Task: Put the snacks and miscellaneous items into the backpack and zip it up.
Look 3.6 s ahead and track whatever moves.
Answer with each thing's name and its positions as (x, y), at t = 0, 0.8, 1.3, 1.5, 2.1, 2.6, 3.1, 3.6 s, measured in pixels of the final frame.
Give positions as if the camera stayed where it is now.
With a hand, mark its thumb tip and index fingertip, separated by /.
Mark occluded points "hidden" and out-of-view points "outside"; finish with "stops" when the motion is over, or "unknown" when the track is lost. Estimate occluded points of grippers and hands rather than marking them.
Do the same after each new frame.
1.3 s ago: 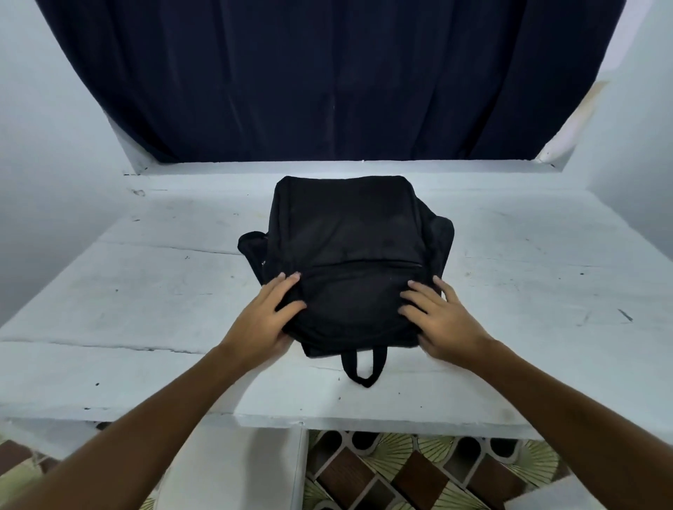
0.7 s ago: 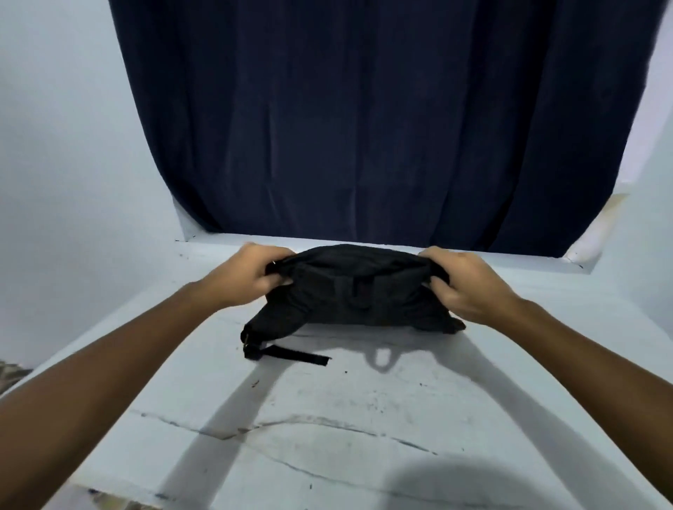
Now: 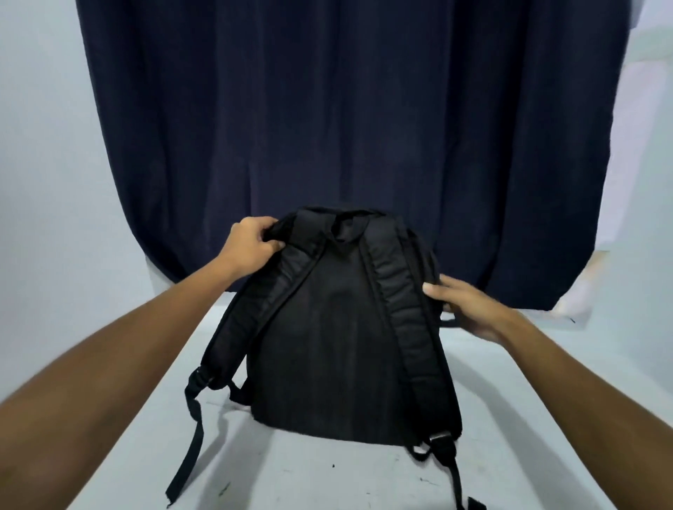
black backpack: (342, 326) (336, 339) (277, 362) (257, 361) (270, 324) (281, 328) (330, 299) (369, 279)
left hand: (282, 242)/(286, 229) (385, 401)/(349, 340) (308, 383)/(241, 312) (255, 363)/(220, 319) (197, 339)/(217, 315) (210, 322)/(222, 319) (252, 270)/(273, 285) (307, 255)/(322, 268)
right hand: (418, 287)/(409, 283) (396, 299)/(397, 294) (254, 318)/(283, 343) (246, 316)/(247, 333) (327, 315)/(331, 303) (338, 330)/(339, 326) (387, 294)/(392, 305) (420, 270)/(423, 281)

